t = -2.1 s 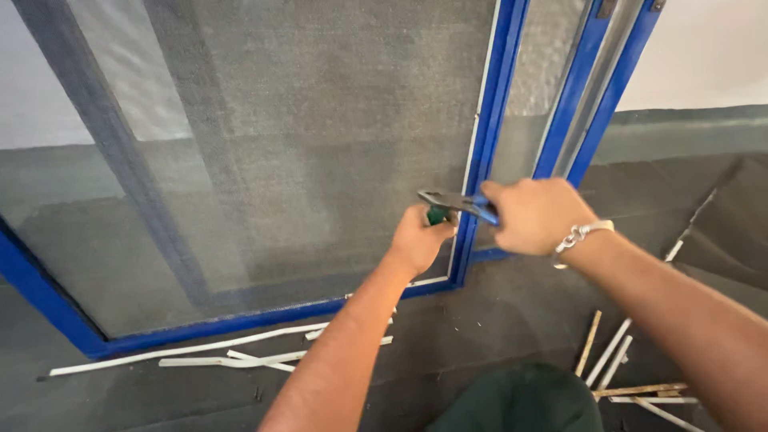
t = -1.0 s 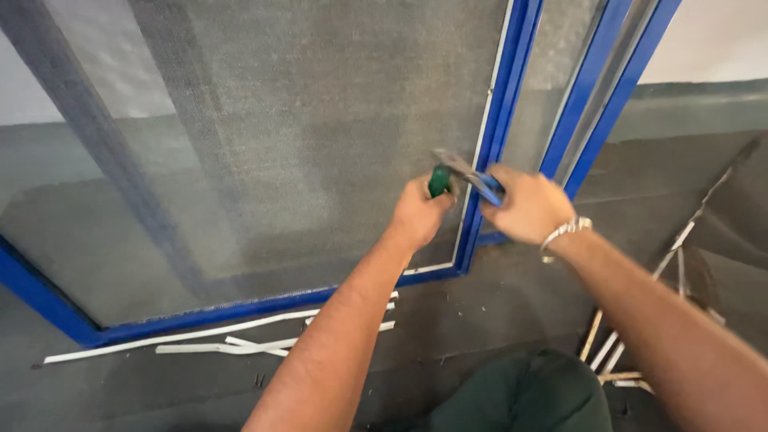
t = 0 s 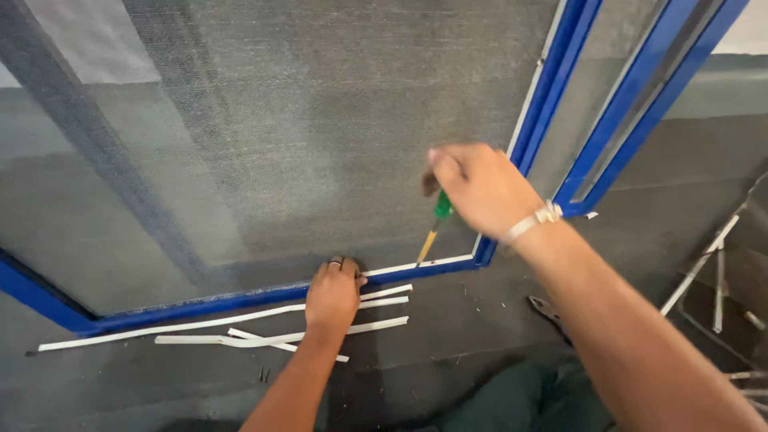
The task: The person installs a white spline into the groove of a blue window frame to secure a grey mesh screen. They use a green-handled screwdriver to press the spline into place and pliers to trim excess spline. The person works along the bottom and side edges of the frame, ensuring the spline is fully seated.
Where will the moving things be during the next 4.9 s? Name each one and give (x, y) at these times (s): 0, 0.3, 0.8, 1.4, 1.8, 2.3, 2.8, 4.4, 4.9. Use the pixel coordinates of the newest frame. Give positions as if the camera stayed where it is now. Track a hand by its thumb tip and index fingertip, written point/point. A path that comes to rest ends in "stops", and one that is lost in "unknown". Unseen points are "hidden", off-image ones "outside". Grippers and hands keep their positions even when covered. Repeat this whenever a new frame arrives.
green-handled screwdriver: (437, 223) (446, 289) (449, 352) (489, 232) (504, 307) (502, 302) (462, 267) hidden (444, 298)
left hand: (364, 279)/(353, 272) (365, 277)/(352, 269) (364, 280)/(356, 268) (361, 280)/(356, 271) (357, 281)/(355, 274) (357, 282)/(353, 272) (353, 295)/(352, 286) (471, 222)/(464, 212) (361, 289)/(352, 276)
right hand: (435, 156)/(430, 185) (483, 307)/(464, 296) (455, 398)/(445, 373) (522, 233)/(505, 219) (541, 334)/(527, 315) (536, 326)/(523, 301) (488, 260)/(509, 260) (380, 160)/(403, 163) (447, 330)/(454, 301)

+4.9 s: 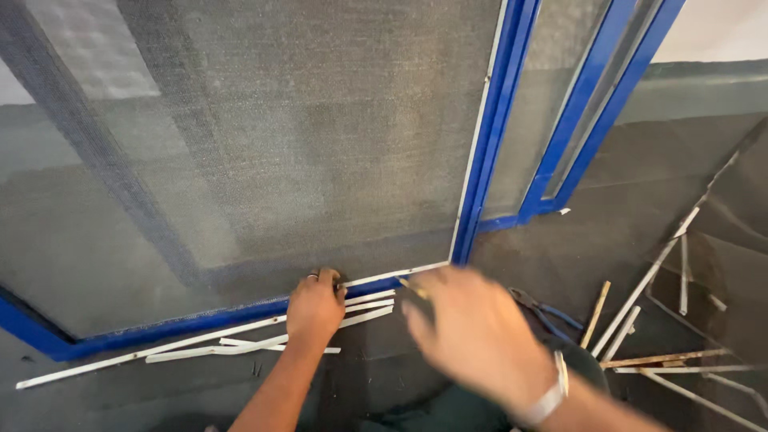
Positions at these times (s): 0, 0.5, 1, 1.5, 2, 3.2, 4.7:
green-handled screwdriver: (419, 292) (444, 353) (484, 313) (440, 251) (413, 258) (373, 216) (386, 204)
blue-handled pliers: (542, 312) (542, 312) (542, 312) hidden hidden (526, 302) (539, 80)
left hand: (344, 290)/(334, 278) (340, 294)/(336, 284) (340, 294)/(337, 282) (348, 282)/(337, 281) (348, 281)/(338, 281) (397, 215)/(404, 214) (405, 208)/(416, 205)
right hand: (415, 315)/(423, 290) (466, 411)/(458, 386) (515, 335)/(512, 309) (457, 232)/(469, 209) (418, 246)/(432, 227) (505, 318)/(521, 284) (453, 145)/(462, 115)

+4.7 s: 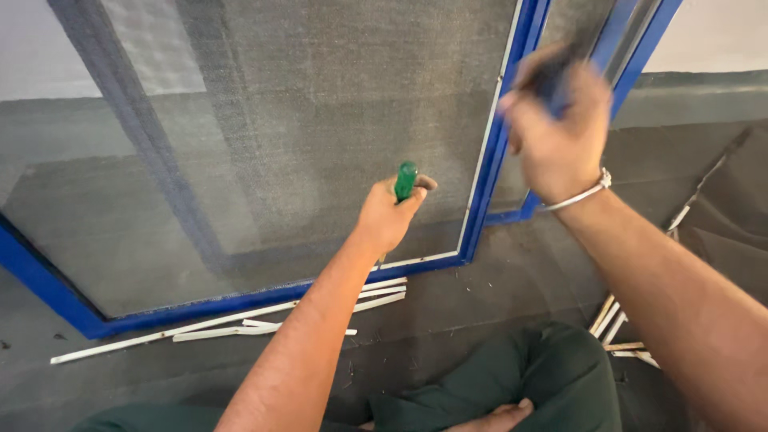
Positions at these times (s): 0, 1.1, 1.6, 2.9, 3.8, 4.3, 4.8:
green-handled screwdriver: (402, 194) (397, 193) (394, 215) (411, 353) (469, 299) (463, 282) (425, 285)
blue-handled pliers: (552, 74) (476, 182) (545, 299) (529, 285) stops
left hand: (423, 194)/(433, 192) (417, 192)/(416, 184) (337, 284)/(329, 274) (339, 283)/(330, 277) (339, 284)/(331, 279) (338, 286)/(333, 280) (339, 285)/(337, 282)
right hand: (476, 130)/(484, 105) (497, 215)/(492, 200) (517, 276)/(534, 262) (408, 400)/(412, 381) (513, 316)/(501, 290) (493, 299)/(480, 276) (460, 314)/(448, 286)

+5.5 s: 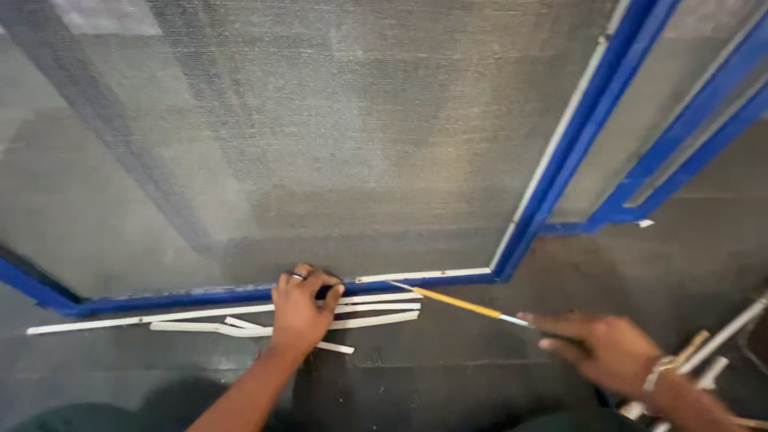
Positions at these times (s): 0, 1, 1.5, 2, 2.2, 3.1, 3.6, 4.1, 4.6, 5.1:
green-handled screwdriver: (499, 316) (494, 309) (500, 299) (493, 293) (484, 276) (453, 290) (390, 266) (458, 289) (463, 284) (387, 363)
right hand: (539, 349)/(517, 314) (547, 339)/(526, 318) (555, 323)/(539, 308) (551, 319)/(539, 308) (534, 294)/(530, 288) (473, 307)/(475, 279) (363, 259)/(370, 223) (480, 265)/(489, 217) (473, 285)/(472, 252) outside

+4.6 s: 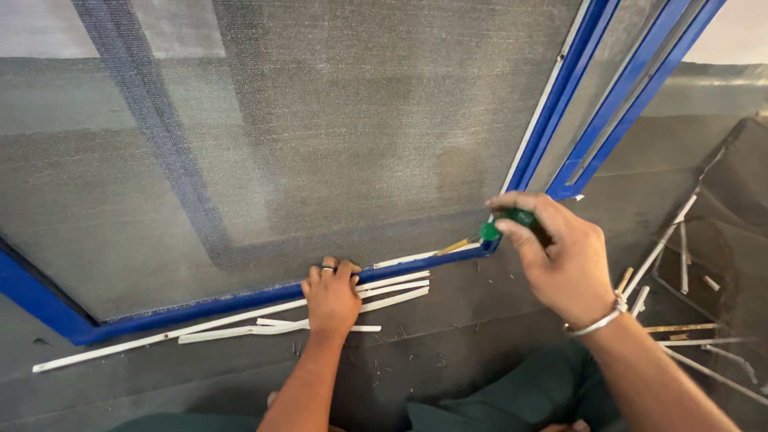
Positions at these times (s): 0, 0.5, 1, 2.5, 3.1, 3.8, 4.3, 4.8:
green-handled screwdriver: (482, 236) (419, 327) (517, 209) (531, 192) (520, 196) (528, 190) (518, 186) (508, 193)
blue-handled pliers: (565, 302) (565, 302) (565, 302) (565, 302) (576, 280) outside (614, 162) (581, 302)
left hand: (355, 278)/(354, 271) (355, 281)/(355, 270) (353, 279)/(355, 270) (553, 199)/(539, 197) (541, 205)/(530, 206) (551, 201)/(538, 205) (534, 195)/(526, 198) (520, 214)/(507, 191)
right hand: (502, 225)/(499, 203) (397, 392)/(393, 383) (546, 179)/(557, 165) (557, 277)/(573, 247) (574, 290)/(573, 279) (745, 125)/(751, 97) (622, 183)/(613, 163) (566, 311)/(586, 308)

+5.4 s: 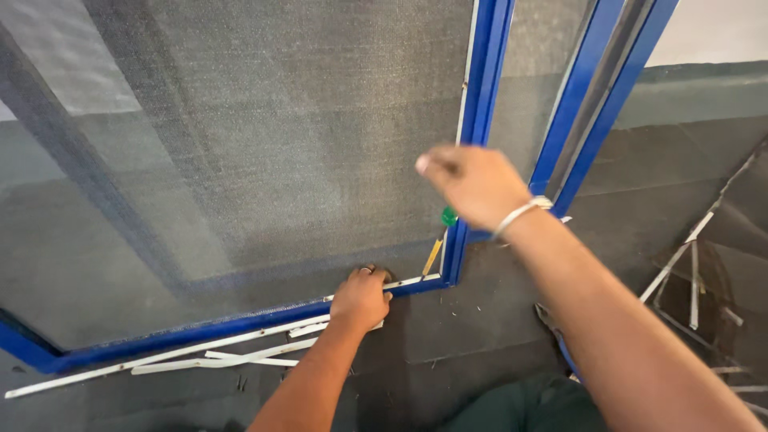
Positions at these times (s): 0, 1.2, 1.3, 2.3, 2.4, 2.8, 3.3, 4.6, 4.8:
green-handled screwdriver: (444, 230) (512, 287) (508, 278) (499, 327) (499, 329) (505, 329) (538, 327) (486, 238) (512, 254)
left hand: (389, 297)/(386, 281) (388, 300)/(389, 280) (388, 301)/(389, 280) (402, 294)/(398, 279) (413, 290)/(407, 278) (407, 288)/(406, 278) (406, 291)/(406, 277) (411, 289)/(409, 280) (415, 285)/(409, 280)
right hand: (430, 160)/(430, 163) (554, 308)/(550, 279) (549, 295)/(533, 268) (521, 362)/(520, 337) (521, 364)/(518, 337) (532, 361)/(532, 337) (570, 364)/(571, 340) (509, 238)/(520, 239) (534, 253)/(526, 255)

